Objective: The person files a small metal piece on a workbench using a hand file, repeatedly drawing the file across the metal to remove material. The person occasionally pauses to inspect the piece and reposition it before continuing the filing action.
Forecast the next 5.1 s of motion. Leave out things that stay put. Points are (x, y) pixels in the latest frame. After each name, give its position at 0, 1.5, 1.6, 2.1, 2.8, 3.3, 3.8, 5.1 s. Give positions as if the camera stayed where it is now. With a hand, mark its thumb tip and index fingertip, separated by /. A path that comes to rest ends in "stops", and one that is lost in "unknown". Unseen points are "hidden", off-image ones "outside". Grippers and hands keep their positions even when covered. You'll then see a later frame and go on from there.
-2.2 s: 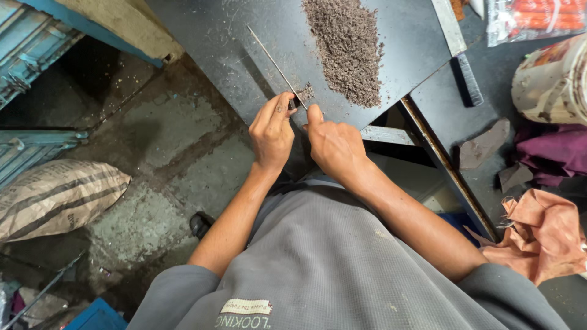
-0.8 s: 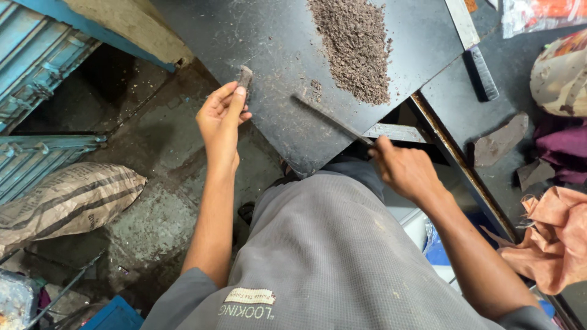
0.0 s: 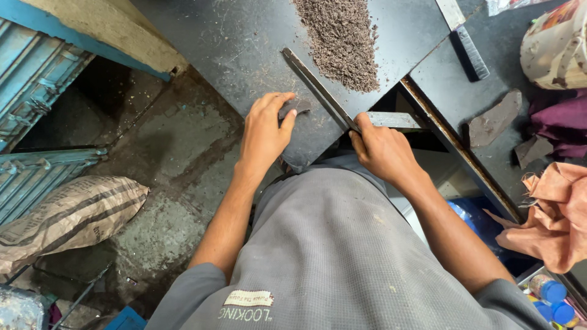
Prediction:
long serrated knife: (322, 92) (306, 105) (306, 104) (304, 104) (301, 99) (297, 103) (296, 102) (291, 94)
small dark brown chocolate-like piece: (295, 107) (320, 123) (320, 124) (318, 125) (314, 125) stops
left hand: (293, 111)/(291, 93) (305, 128)/(314, 120) (307, 129)/(313, 120) (310, 135)/(308, 120) (313, 134)/(308, 124) (308, 130)/(305, 122) (309, 133)/(306, 123) (307, 127)/(303, 119)
right hand: (351, 136)/(361, 130) (352, 151)/(352, 143) (350, 148)/(351, 142) (344, 146)/(348, 146) (339, 149)/(340, 140) (341, 148)/(343, 144) (336, 152)/(338, 144) (332, 148)/(332, 137)

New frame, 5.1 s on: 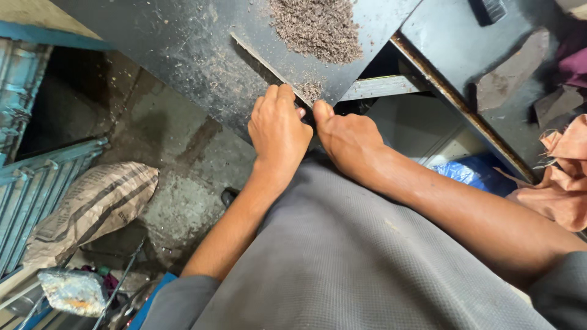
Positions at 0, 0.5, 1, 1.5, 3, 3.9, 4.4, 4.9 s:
long serrated knife: (274, 72) (279, 74) (288, 77) (291, 75) (286, 74) (292, 68) (283, 94) (289, 132)
small dark brown chocolate-like piece: (300, 107) (298, 105) (301, 103) (303, 105) (304, 109) (294, 117) (231, 126) (221, 136)
left hand: (297, 110)/(291, 103) (300, 110)/(290, 99) (303, 112)/(293, 103) (304, 115)/(296, 103) (298, 115)/(291, 108) (302, 121)/(290, 111) (238, 122)/(225, 119) (229, 143)/(214, 133)
right hand: (331, 129)/(330, 117) (332, 127)/(332, 116) (335, 128)/(337, 119) (341, 127)/(339, 109) (332, 134)/(331, 119) (337, 132)/(345, 112) (326, 153)/(325, 117) (343, 157)/(342, 146)

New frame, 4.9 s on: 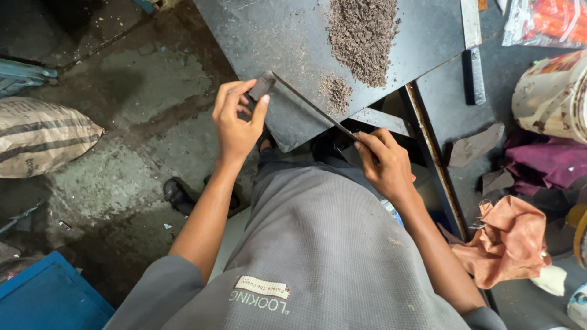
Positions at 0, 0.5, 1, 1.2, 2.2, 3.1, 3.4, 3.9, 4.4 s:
long serrated knife: (317, 109) (336, 123) (381, 45) (388, 38) (342, 69) (347, 63) (344, 68) (338, 72) (329, 69)
small dark brown chocolate-like piece: (261, 86) (238, 54) (266, 49) (266, 49) (300, 72) (326, 85) (330, 89) (338, 94) (337, 93)
left hand: (266, 97)/(256, 81) (240, 64)/(228, 50) (270, 60)/(257, 49) (271, 60)/(258, 49) (292, 66)/(287, 66) (318, 93)/(327, 69) (321, 96)/(332, 74) (329, 96)/(335, 90) (330, 92)/(331, 94)
right hand: (357, 145)/(359, 135) (388, 150)/(377, 135) (408, 99)/(413, 88) (411, 92)/(417, 81) (369, 128)/(379, 106) (363, 122)/(373, 116) (361, 124)/(373, 119) (369, 139)/(370, 129) (361, 128)/(362, 121)

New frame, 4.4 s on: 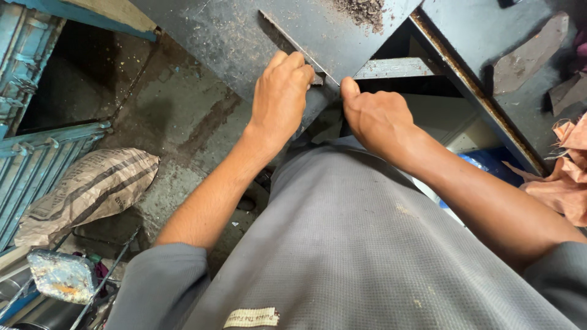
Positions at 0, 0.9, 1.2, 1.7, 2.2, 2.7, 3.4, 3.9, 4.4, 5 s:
long serrated knife: (303, 51) (295, 44) (294, 39) (300, 46) (295, 50) (287, 42) (288, 46) (282, 50) (287, 54) (280, 53)
small dark brown chocolate-like piece: (316, 79) (312, 81) (312, 78) (310, 79) (306, 81) (307, 82) (302, 80) (300, 85) (301, 84) (297, 81)
left hand: (306, 80)/(309, 82) (300, 80)/(302, 81) (301, 78)/(301, 81) (295, 81)/(300, 80) (292, 81)/(298, 78) (293, 90)/(296, 85) (285, 91)/(294, 83) (285, 98)/(294, 87) (286, 91)/(292, 86) (288, 90)/(289, 83)
right hand: (359, 105)/(357, 98) (344, 102)/(343, 91) (341, 101)/(340, 93) (347, 122)/(349, 97) (347, 118)/(345, 99) (338, 103)/(337, 89) (344, 114)/(340, 97) (338, 109)/(335, 94) (346, 119)/(342, 98) (345, 114)/(340, 97)

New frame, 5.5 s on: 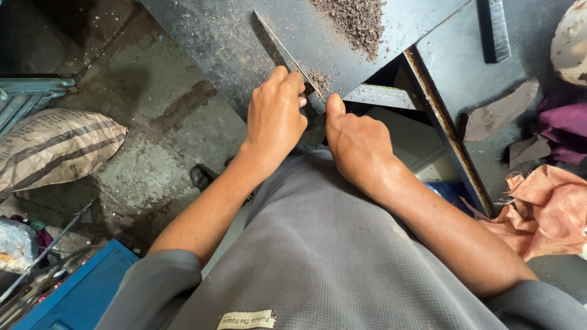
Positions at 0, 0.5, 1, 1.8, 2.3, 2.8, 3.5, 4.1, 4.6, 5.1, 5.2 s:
long serrated knife: (292, 58) (289, 48) (299, 54) (295, 45) (307, 53) (299, 43) (305, 72) (279, 78) (313, 59) (295, 97) (327, 64)
small dark brown chocolate-like piece: (306, 90) (310, 92) (313, 94) (311, 93) (311, 91) (313, 90) (246, 93) (217, 92) (194, 90) (180, 79) (182, 77)
left hand: (297, 99)/(298, 92) (299, 101)/(302, 94) (295, 102)/(302, 94) (296, 96)/(302, 93) (304, 99)/(301, 93) (303, 98)/(302, 92) (243, 99)/(233, 89) (219, 105)/(208, 93) (196, 97)/(182, 89) (181, 86)/(164, 78) (183, 84)/(167, 76)
right hand: (344, 130)/(343, 115) (334, 118)/(336, 106) (342, 126)/(343, 106) (332, 121)/(334, 103) (328, 135)/(341, 111) (334, 129)/(336, 105) (321, 135)/(342, 111) (328, 133)/(328, 117) (359, 109)/(358, 95) (348, 135)/(347, 124) (373, 112)/(372, 98)

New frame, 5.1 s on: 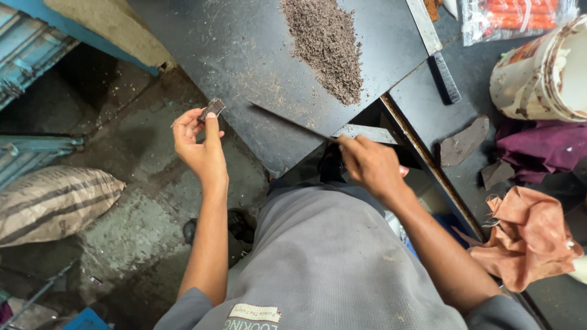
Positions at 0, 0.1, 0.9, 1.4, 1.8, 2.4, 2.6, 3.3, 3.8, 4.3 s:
long serrated knife: (299, 124) (322, 97) (382, 69) (355, 68) (321, 87) (320, 104) (316, 100) (307, 102) (309, 104) (310, 109)
small dark brown chocolate-like piece: (212, 110) (214, 108) (251, 99) (282, 99) (299, 107) (305, 117) (306, 118) (306, 120) (305, 121) (310, 124)
left hand: (211, 116)/(199, 110) (214, 114)/(202, 109) (250, 106)/(242, 99) (283, 106)/(273, 93) (282, 116)/(275, 94) (299, 127)/(296, 108) (302, 130)/(295, 117) (302, 127)/(306, 111) (300, 126)/(304, 111) (298, 131)/(309, 112)
right hand: (343, 151)/(341, 142) (361, 130)/(358, 119) (388, 120)/(393, 112) (370, 124)/(374, 116) (346, 131)/(348, 118) (345, 151)/(353, 132) (344, 145)/(355, 135) (345, 153)/(345, 142) (344, 154)/(346, 144) (342, 162)/(343, 151)

